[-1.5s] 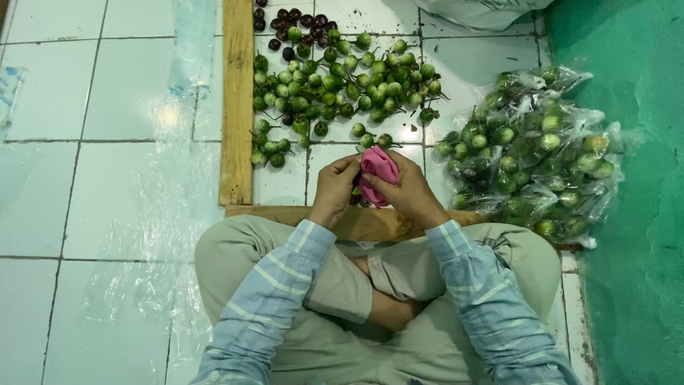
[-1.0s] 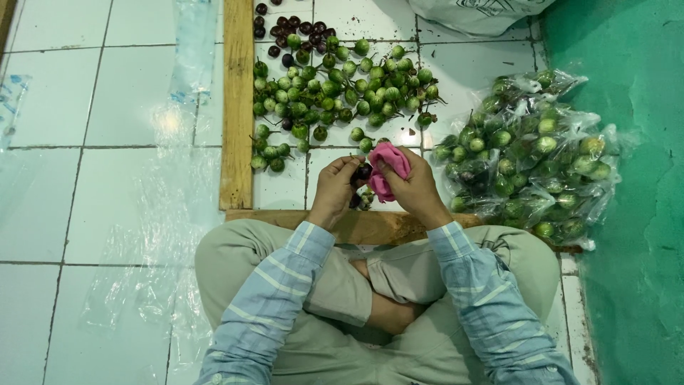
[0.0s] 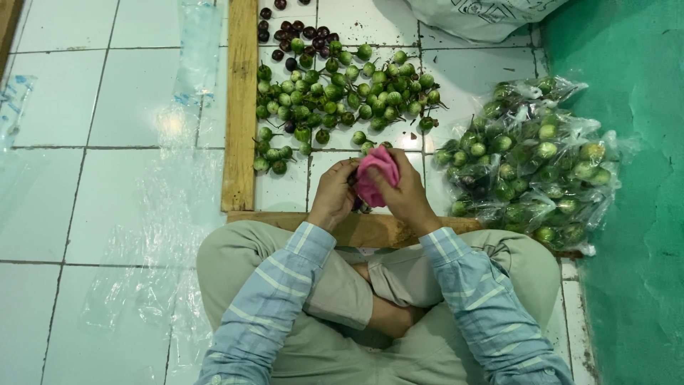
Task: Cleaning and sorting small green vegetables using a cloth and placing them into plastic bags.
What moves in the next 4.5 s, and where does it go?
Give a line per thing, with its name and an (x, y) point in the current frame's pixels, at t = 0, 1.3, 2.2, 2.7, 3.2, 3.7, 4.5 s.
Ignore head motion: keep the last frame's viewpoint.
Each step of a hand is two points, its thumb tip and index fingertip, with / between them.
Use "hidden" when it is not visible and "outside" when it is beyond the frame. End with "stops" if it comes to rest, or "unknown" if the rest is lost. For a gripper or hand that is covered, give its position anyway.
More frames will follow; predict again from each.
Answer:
pink cloth: (375, 175) (388, 179) (358, 163) (365, 158) (379, 166) (380, 173) (388, 157)
left hand: (357, 167)/(360, 163) (340, 189)/(338, 188) (292, 129)/(289, 139) (292, 123)/(293, 135) (364, 163)/(366, 157) (365, 171)/(369, 164) (375, 158)/(380, 162)
right hand: (360, 169)/(370, 157) (380, 180)/(388, 165) (359, 151)/(356, 154) (369, 147)/(364, 150) (371, 155)/(374, 137) (375, 160)/(376, 163) (376, 145)/(377, 150)

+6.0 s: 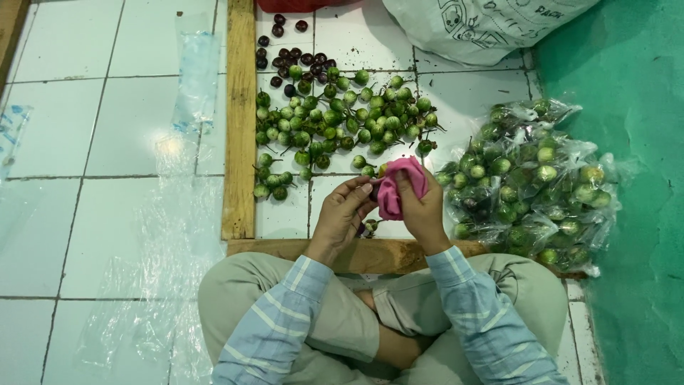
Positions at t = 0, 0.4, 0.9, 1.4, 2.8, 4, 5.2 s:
pink cloth: (401, 185) (385, 198) (391, 188) (378, 197) (375, 195) (393, 192) (374, 259)
small purple eggplant: (375, 192) (372, 189) (367, 186) hidden hidden (372, 194) (351, 211)
left hand: (371, 185)/(370, 178) (368, 186)/(367, 184) (361, 182)/(363, 179) (360, 182)/(365, 183) (362, 188)/(364, 189) (376, 198)/(372, 182) (354, 215)/(350, 205)
right hand: (395, 169)/(390, 174) (372, 188)/(371, 192) (383, 176)/(373, 175) (370, 191)/(372, 184) (365, 201)/(372, 195) (379, 188)/(381, 189) (369, 262)/(378, 238)

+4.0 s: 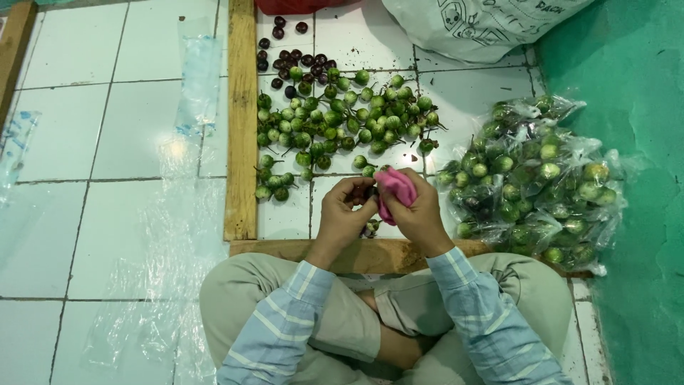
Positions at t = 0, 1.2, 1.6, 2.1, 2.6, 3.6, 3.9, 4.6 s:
pink cloth: (394, 191) (378, 259) (376, 262) (390, 265) stops
small purple eggplant: (373, 194) (354, 210) (352, 215) (350, 220) stops
small clear plastic bag: hidden hidden hidden hidden (180, 291) (171, 262) (252, 233) (339, 196)
left hand: (377, 198)/(373, 181) (357, 215)/(352, 205) (345, 222)/(339, 214) (206, 259)/(201, 242) (198, 303)/(170, 285) (156, 270)/(160, 264) (275, 256)/(248, 218) (327, 194)/(334, 185)
right hand: (380, 187)/(382, 188) (372, 261)/(381, 238) (351, 244)/(362, 231) (220, 262)/(218, 250) (176, 310)/(185, 290) (183, 268)/(182, 257) (271, 234)/(263, 227) (365, 225)/(369, 208)

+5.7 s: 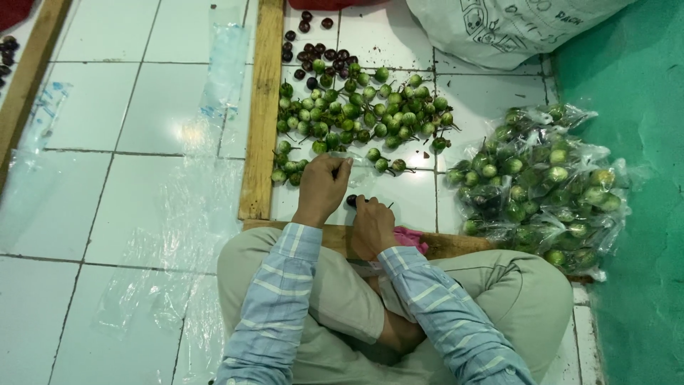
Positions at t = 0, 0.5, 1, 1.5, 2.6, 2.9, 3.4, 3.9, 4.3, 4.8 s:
small purple eggplant: hidden (378, 187) (383, 181) (388, 181) (403, 185) (385, 186) (385, 189) (379, 186) stops
small clear plastic bag: (351, 166) (356, 166) (373, 170) (387, 180) (392, 181) (384, 183) (383, 187) (379, 186) stops
left hand: (349, 159)/(348, 176) (345, 159)/(346, 162) (374, 173)/(377, 168) (377, 176)/(385, 168) (374, 173)/(382, 169) (375, 173)/(381, 170) (373, 181)/(379, 172) (372, 197)/(375, 182) (367, 184)/(376, 175) (367, 178)/(375, 170)
right hand: (362, 220)/(363, 203) (378, 188)/(374, 184) (385, 174)/(381, 179) (391, 183)/(388, 184) (415, 162)/(395, 163) (393, 173)/(380, 161) (387, 175)/(384, 192) (386, 178)/(387, 170) (369, 194)/(377, 172) (379, 190)/(382, 177)

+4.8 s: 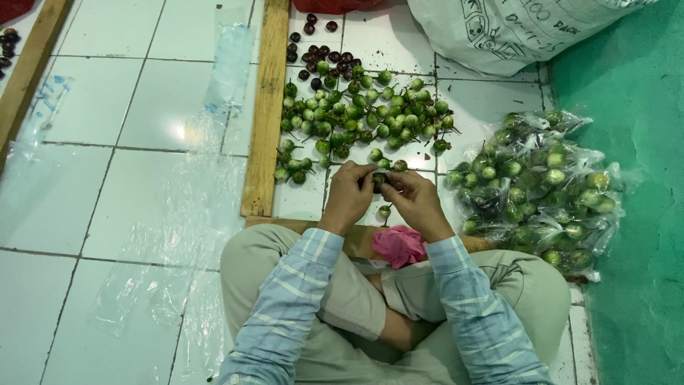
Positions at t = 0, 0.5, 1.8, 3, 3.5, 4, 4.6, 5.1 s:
small clear plastic bag: (379, 182) (382, 180) (370, 183) (390, 189) (375, 196) (400, 197) (392, 218) (380, 241)
left hand: (369, 175)/(377, 168) (367, 177)/(373, 168) (367, 167)/(366, 166) (385, 178)/(387, 175) (373, 171)/(379, 161) (414, 214)/(413, 206) (394, 211)/(400, 210) (373, 241)/(375, 240)
right hand: (381, 187)/(383, 174) (397, 176)/(391, 172) (360, 209)/(361, 217) (392, 187)/(401, 191) (391, 202)/(392, 202) (393, 185)/(400, 196) (405, 214)/(408, 172) (390, 244)/(396, 255)

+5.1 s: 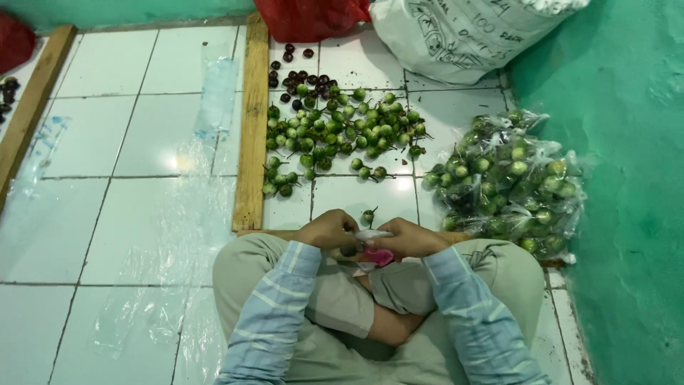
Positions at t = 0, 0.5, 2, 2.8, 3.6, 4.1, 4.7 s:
small clear plastic bag: (361, 242) (377, 241) (347, 211) (411, 197) (464, 214) (471, 207) (471, 207)
left hand: (355, 242)/(358, 242) (378, 224)/(384, 223) (378, 210)/(378, 207) (472, 186)/(462, 187) (490, 218)/(494, 198) (419, 219)/(422, 207) (350, 222)/(345, 207)
right hand: (370, 243)/(378, 254) (377, 224)/(387, 243) (384, 210)/(382, 205) (457, 208)/(469, 177) (518, 205)/(540, 212) (446, 216)/(461, 208) (364, 217)/(370, 204)

